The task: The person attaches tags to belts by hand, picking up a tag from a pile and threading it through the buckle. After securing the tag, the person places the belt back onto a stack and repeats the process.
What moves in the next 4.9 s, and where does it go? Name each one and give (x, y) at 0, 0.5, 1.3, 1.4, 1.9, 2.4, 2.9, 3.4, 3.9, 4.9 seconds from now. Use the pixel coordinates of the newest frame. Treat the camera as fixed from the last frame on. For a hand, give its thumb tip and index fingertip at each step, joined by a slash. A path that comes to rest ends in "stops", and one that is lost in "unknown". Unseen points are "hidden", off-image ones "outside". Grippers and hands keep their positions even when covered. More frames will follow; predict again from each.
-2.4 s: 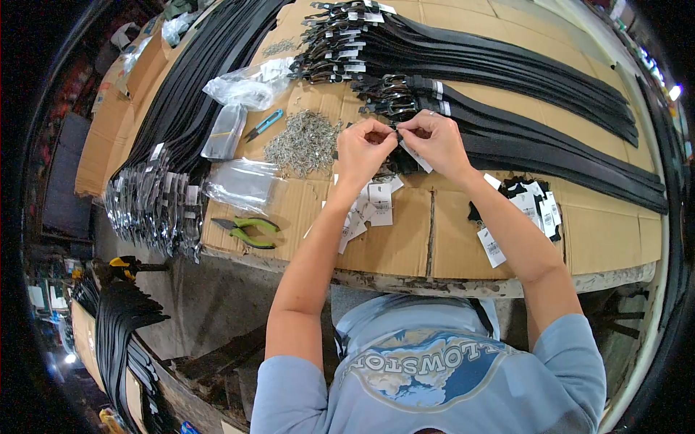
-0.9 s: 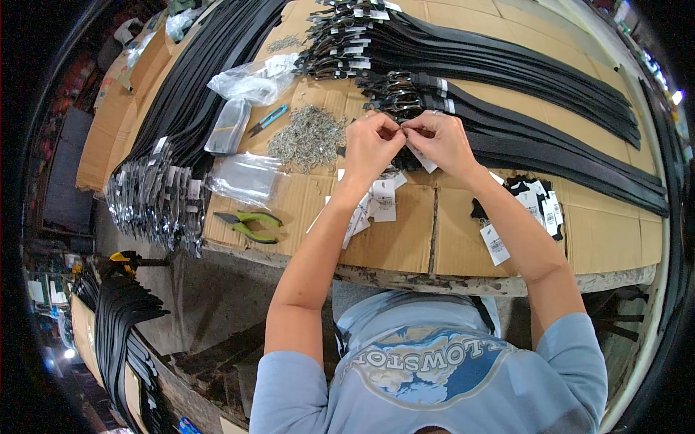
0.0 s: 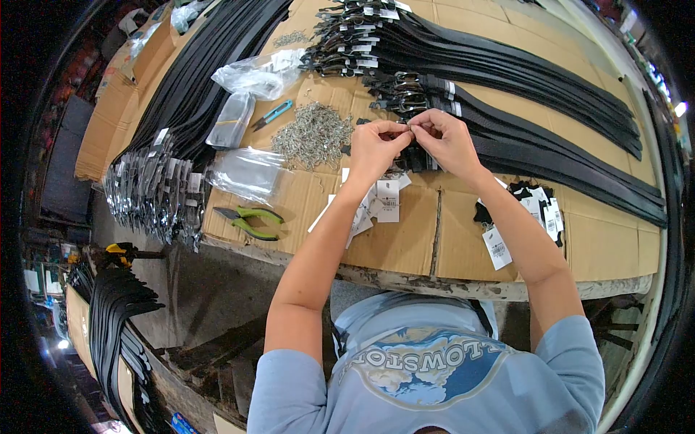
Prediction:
left hand: (408, 136)/(406, 132) (407, 134)/(405, 135) (406, 132)/(402, 133) (407, 133)/(402, 134) (409, 137)/(404, 136) (406, 136)/(401, 136) (405, 134)/(402, 133) (407, 129)/(407, 130) (410, 128)/(409, 128) (399, 121)/(405, 120)
right hand: (416, 128)/(414, 125) (415, 131)/(415, 126) (414, 135)/(416, 128) (416, 136)/(415, 129) (415, 142)/(417, 137) (417, 132)/(413, 131) (416, 127)/(415, 125) (416, 125)/(414, 123) (421, 120)/(414, 108) (396, 116)/(388, 104)

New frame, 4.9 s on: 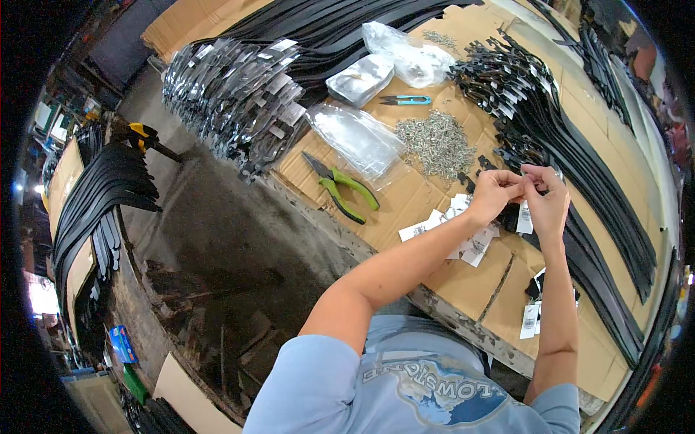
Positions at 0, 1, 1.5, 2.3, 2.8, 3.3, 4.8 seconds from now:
blue thread snips: (406, 100) (407, 92) (575, 197) (548, 202) (546, 203) (546, 203) (541, 197)
left hand: (524, 184)/(526, 185) (528, 194)/(529, 193) (536, 200)/(537, 199) (535, 202)/(533, 201) (535, 202)/(532, 201) (535, 205)/(532, 204) (534, 197)/(531, 198)
right hand: (529, 181)/(527, 166) (409, 92)/(411, 86) (563, 197)/(568, 179) (556, 210)/(554, 198) (556, 212)/(551, 200) (552, 213)/(552, 200) (550, 210)/(551, 204)

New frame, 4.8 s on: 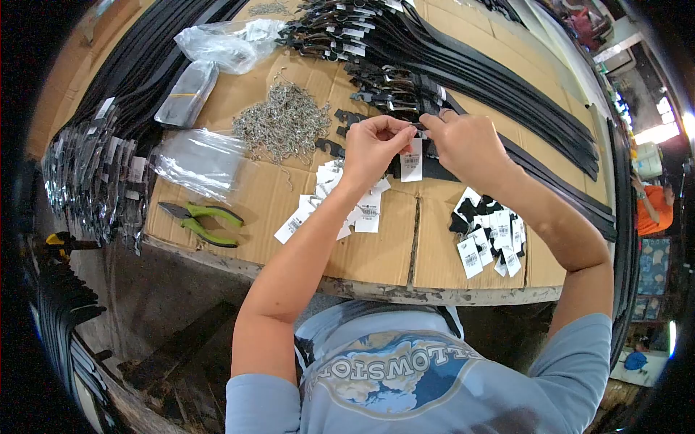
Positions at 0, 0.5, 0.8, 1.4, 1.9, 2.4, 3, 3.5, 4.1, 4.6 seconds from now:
blue thread snips: (421, 127) (416, 125) (417, 125) (415, 124) (416, 125) (421, 129) (418, 127) (415, 131) (424, 134) (431, 137)
left hand: (412, 130)/(411, 132) (400, 116)/(407, 126) (402, 116)/(409, 125) (395, 119)/(403, 122) (400, 126)/(405, 120) (401, 127)/(406, 121) (405, 128)/(407, 122) (403, 132)/(404, 130) (406, 136)/(409, 132) (411, 138)/(410, 134)
right hand: (438, 138)/(437, 130) (434, 136)/(429, 121) (436, 135)/(427, 118) (429, 136)/(428, 124) (431, 141)/(429, 128) (428, 140)/(429, 129) (430, 140)/(430, 128) (424, 145)/(428, 136) (420, 138)/(412, 151) (429, 145)/(432, 136)

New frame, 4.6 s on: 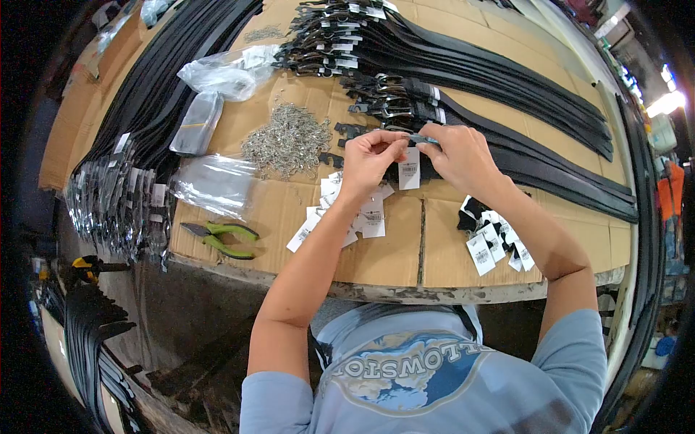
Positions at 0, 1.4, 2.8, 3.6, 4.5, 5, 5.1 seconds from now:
white barcode hang tag: (409, 168) (406, 169) (415, 167) (416, 172) (419, 175) (424, 178) (426, 178)
blue thread snips: (425, 139) (253, 119) stops
left hand: (404, 142)/(405, 138) (395, 132)/(401, 133) (370, 146)/(376, 135) (389, 161)/(390, 143) (390, 162)/(391, 144) (400, 167)/(401, 161) (402, 168)/(404, 161)
right hand: (423, 146)/(426, 137) (398, 106)/(388, 84) (408, 135)/(402, 133) (414, 153)/(411, 146) (421, 157)/(420, 150) (436, 165)/(435, 158) (438, 167)/(437, 160)

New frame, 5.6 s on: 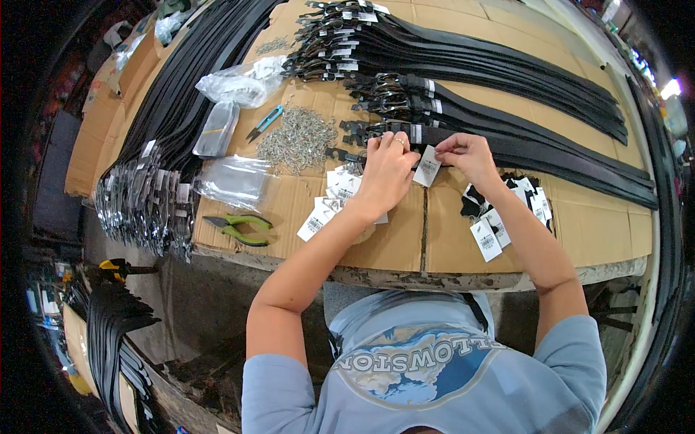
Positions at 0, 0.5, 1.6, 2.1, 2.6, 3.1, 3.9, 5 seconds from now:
white barcode hang tag: (428, 166) (430, 172) (457, 181) (446, 171) (439, 174) (455, 184) (419, 110) (424, 121)
left hand: (410, 173)/(416, 158) (414, 174)/(418, 167) (438, 170)/(439, 165) (440, 165)/(438, 156) (428, 162)/(423, 155) (402, 156)/(399, 151) (398, 148)/(395, 120) (403, 147)/(396, 119)
right hand: (440, 157)/(438, 151) (438, 163)/(438, 157) (462, 162)/(458, 157) (457, 160)/(436, 147) (448, 157)/(439, 160) (439, 161)/(432, 157) (415, 121)/(409, 116) (413, 126)/(408, 122)

